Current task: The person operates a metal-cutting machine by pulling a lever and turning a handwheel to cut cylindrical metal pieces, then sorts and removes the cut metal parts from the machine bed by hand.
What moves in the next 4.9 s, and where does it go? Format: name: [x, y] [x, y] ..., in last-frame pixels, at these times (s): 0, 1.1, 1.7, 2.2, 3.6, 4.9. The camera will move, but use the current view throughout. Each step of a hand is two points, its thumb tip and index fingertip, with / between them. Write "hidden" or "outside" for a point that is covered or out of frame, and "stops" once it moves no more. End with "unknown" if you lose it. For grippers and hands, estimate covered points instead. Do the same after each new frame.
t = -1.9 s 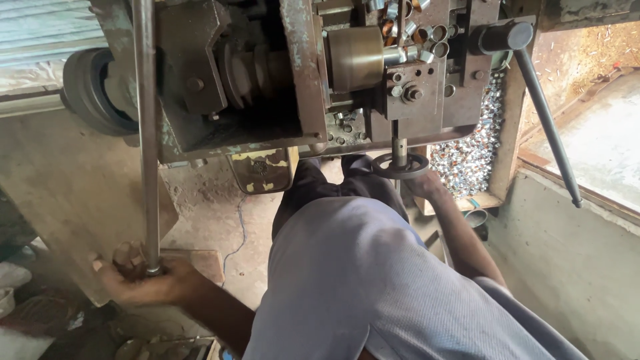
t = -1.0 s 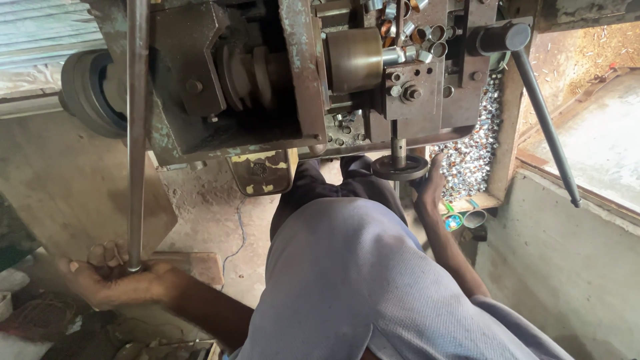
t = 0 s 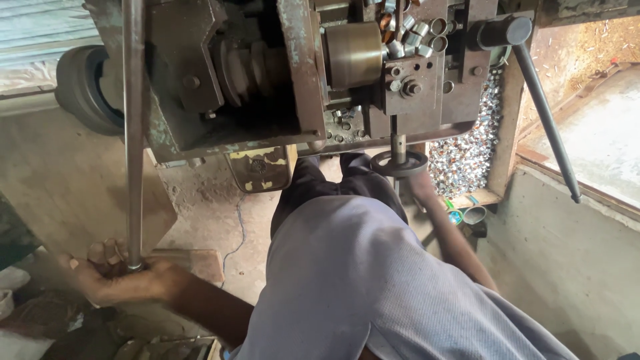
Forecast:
left hand: [71, 272]/[66, 246] [112, 282]/[61, 259] [73, 270]/[62, 250] [69, 268]/[62, 249] [74, 279]/[57, 257] [89, 270]/[71, 255]
right hand: [402, 169]/[398, 168] [384, 173]/[378, 170] [443, 149]/[410, 152] [377, 168]/[373, 166] [429, 159]/[404, 164] [392, 186]/[386, 187]

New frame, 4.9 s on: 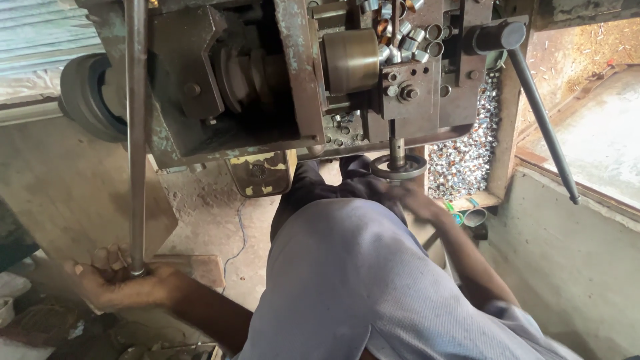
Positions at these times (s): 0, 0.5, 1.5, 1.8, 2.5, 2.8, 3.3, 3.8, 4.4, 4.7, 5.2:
left hand: [93, 271]/[75, 256] [74, 277]/[66, 254] [82, 272]/[82, 245] [85, 277]/[73, 246] [130, 259]/[93, 272] [88, 287]/[67, 265] [124, 280]/[74, 264] [76, 282]/[81, 251] [92, 273]/[69, 254] [125, 263]/[84, 267] [82, 280]/[79, 253]
right hand: [393, 188]/[387, 189] [378, 183]/[376, 179] [446, 154]/[412, 158] [439, 158]/[409, 163] [385, 173]/[381, 163] [377, 181]/[372, 174] [409, 167]/[400, 169] [443, 153]/[412, 157] [394, 170]/[388, 170] [376, 181]/[376, 176] [393, 181]/[387, 178]

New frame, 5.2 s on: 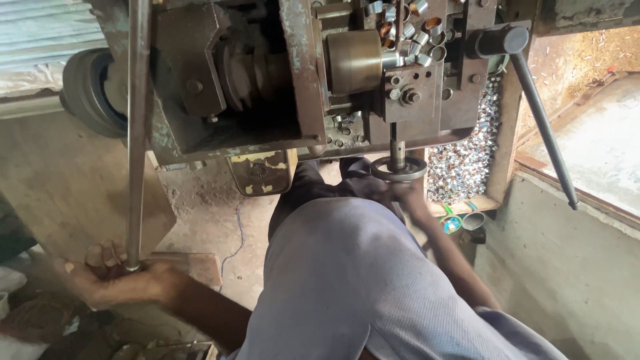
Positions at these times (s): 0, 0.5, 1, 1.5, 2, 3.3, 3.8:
long steel lever: [137, 133] [139, 137] [136, 134] [140, 133] [151, 137] [137, 131] [139, 131]
left hand: [79, 279]/[77, 252] [67, 272]/[68, 252] [67, 273]/[70, 248] [71, 277]/[61, 248] [126, 257]/[96, 262] [71, 269]/[76, 248] [93, 271]/[80, 250]
right hand: [392, 186]/[386, 183] [432, 167]/[407, 173] [440, 156]/[409, 160] [379, 173]/[378, 173] [396, 178]/[377, 174] [439, 156]/[411, 164] [380, 170]/[378, 172]

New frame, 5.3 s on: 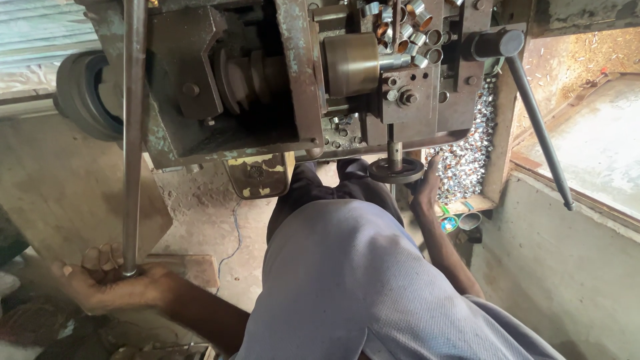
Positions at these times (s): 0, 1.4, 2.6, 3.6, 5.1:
left hand: [67, 277]/[53, 255] [107, 263]/[85, 261] [74, 277]/[54, 255] [128, 261]/[91, 269] [77, 280]/[57, 258]
right hand: [439, 159]/[409, 163] [387, 173]/[378, 169] [441, 156]/[412, 158] [381, 180]/[379, 165] [440, 157]/[406, 163]

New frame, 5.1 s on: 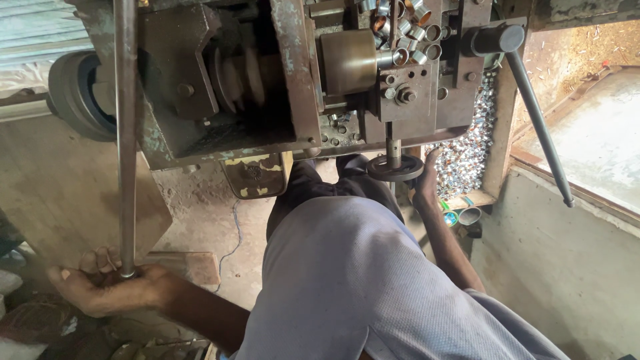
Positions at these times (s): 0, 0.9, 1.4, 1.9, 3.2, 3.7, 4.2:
left hand: [74, 282]/[54, 260] [134, 259]/[84, 273] [58, 284]/[54, 257] [68, 277]/[50, 261] [126, 260]/[89, 269] [128, 290]/[60, 268] [90, 287]/[67, 267]
right hand: [439, 153]/[405, 160] [390, 171]/[381, 165] [396, 174]/[392, 171] [439, 156]/[408, 159] [384, 174]/[379, 166] [402, 175]/[397, 164] [441, 157]/[410, 160]

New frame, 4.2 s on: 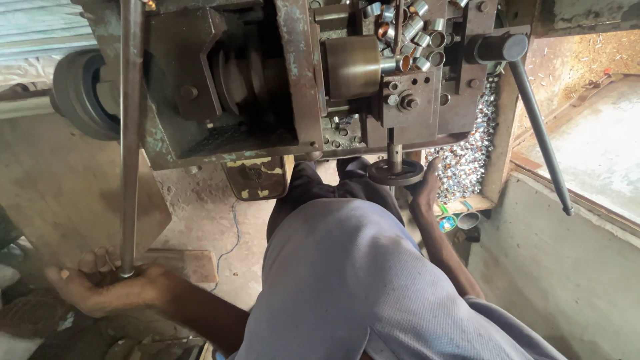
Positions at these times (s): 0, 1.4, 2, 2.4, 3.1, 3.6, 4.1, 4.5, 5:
left hand: [88, 285]/[65, 265] [120, 256]/[85, 267] [80, 288]/[47, 268] [66, 281]/[56, 257] [115, 278]/[65, 262] [129, 256]/[85, 271] [61, 277]/[52, 251] [72, 282]/[52, 253] [71, 279]/[49, 257]
right hand: [441, 162]/[410, 164] [392, 175]/[382, 171] [377, 183]/[376, 172] [440, 159]/[408, 161] [370, 176]/[371, 170] [384, 181]/[373, 168] [405, 180]/[395, 176] [428, 166]/[404, 169] [436, 158]/[404, 164]

